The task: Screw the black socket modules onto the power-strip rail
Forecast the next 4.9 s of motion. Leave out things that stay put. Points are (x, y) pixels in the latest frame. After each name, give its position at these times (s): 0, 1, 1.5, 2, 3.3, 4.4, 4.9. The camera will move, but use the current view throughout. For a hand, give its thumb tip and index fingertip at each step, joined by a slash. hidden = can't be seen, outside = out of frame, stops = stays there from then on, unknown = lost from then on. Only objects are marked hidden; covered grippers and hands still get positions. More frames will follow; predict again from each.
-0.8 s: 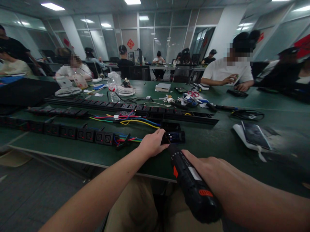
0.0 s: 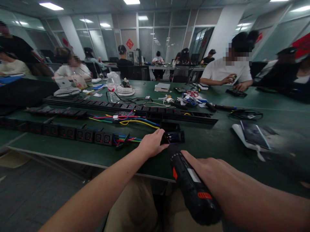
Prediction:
right hand: (204, 193)/(179, 156) (198, 194)/(180, 160) (203, 196)/(179, 160) (205, 197)/(178, 159) (204, 190)/(178, 161) (206, 192)/(177, 163) (206, 192)/(179, 165)

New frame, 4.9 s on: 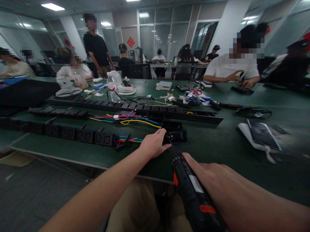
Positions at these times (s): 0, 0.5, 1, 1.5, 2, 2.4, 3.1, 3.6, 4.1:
black and orange cordless drill: (195, 191) (199, 188) (201, 180) (199, 172) (199, 171) (196, 172) stops
right hand: (211, 199)/(182, 168) (217, 203)/(183, 158) (219, 199)/(183, 158) (209, 192)/(184, 159) (204, 187)/(188, 162) (211, 189)/(191, 166) (207, 189)/(191, 166) (208, 188)/(190, 164) (210, 190)/(191, 166)

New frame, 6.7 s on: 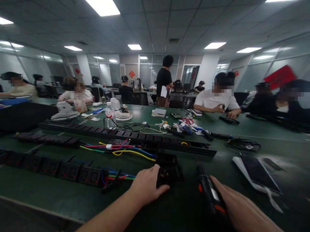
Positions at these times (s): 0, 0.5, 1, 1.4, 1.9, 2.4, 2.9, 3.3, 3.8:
black and orange cordless drill: (212, 200) (212, 192) (203, 181) stops
black plastic terminal housing: (170, 175) (170, 176) (162, 178) (166, 178) (166, 178) (163, 177) (164, 183) stops
left hand: (166, 187)/(159, 173) (166, 187)/(160, 173) (167, 190)/(160, 170) (157, 172)/(158, 175) (154, 173)/(154, 176) (153, 169)/(154, 176) (154, 182)/(159, 177) (155, 181)/(160, 176) (159, 183)/(162, 182)
right hand: (222, 204)/(211, 178) (226, 203)/(209, 170) (174, 191)/(157, 165) (166, 188)/(162, 174) (166, 189)/(164, 174) (165, 184)/(161, 171) (169, 193)/(166, 181) (167, 193)/(165, 178) (165, 195)/(164, 177)

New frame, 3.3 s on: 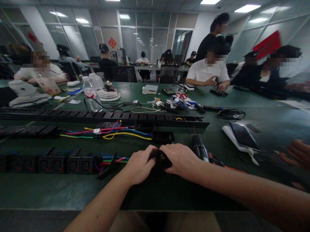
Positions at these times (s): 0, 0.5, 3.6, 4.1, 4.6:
black and orange cordless drill: (206, 155) (206, 155) hidden hidden outside
black plastic terminal housing: (163, 160) (165, 160) (171, 159) stops
left hand: (154, 159)/(159, 154) (159, 160)/(162, 159) (167, 171)/(162, 154) (167, 171)/(162, 158) (165, 169)/(162, 157)

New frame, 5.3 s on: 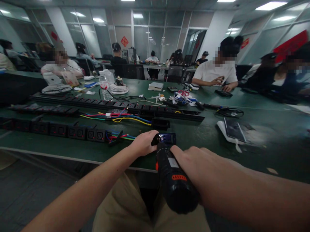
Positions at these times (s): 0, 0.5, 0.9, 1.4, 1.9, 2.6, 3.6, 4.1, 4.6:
black and orange cordless drill: (174, 177) (181, 179) (181, 182) (175, 183) (176, 184) (177, 180) hidden (195, 148) (185, 131)
left hand: (157, 144)/(159, 136) (157, 145)/(159, 135) (158, 145)/(160, 135) (157, 145)/(159, 135) (159, 146)/(160, 136) (159, 146)/(159, 136) (162, 147)/(157, 131) (149, 138)/(153, 133) (148, 136)/(151, 137)
right hand: (189, 179)/(174, 162) (192, 187)/(176, 162) (198, 185)/(175, 164) (195, 182)/(173, 163) (197, 187)/(172, 165) (198, 188)/(175, 169) unknown

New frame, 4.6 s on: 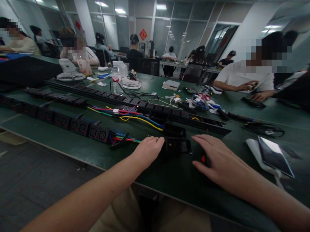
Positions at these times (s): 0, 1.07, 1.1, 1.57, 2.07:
right hand: (197, 160)/(193, 140) (174, 154)/(173, 142) (174, 154)/(173, 142) (175, 156)/(175, 143) (178, 157)/(172, 145)

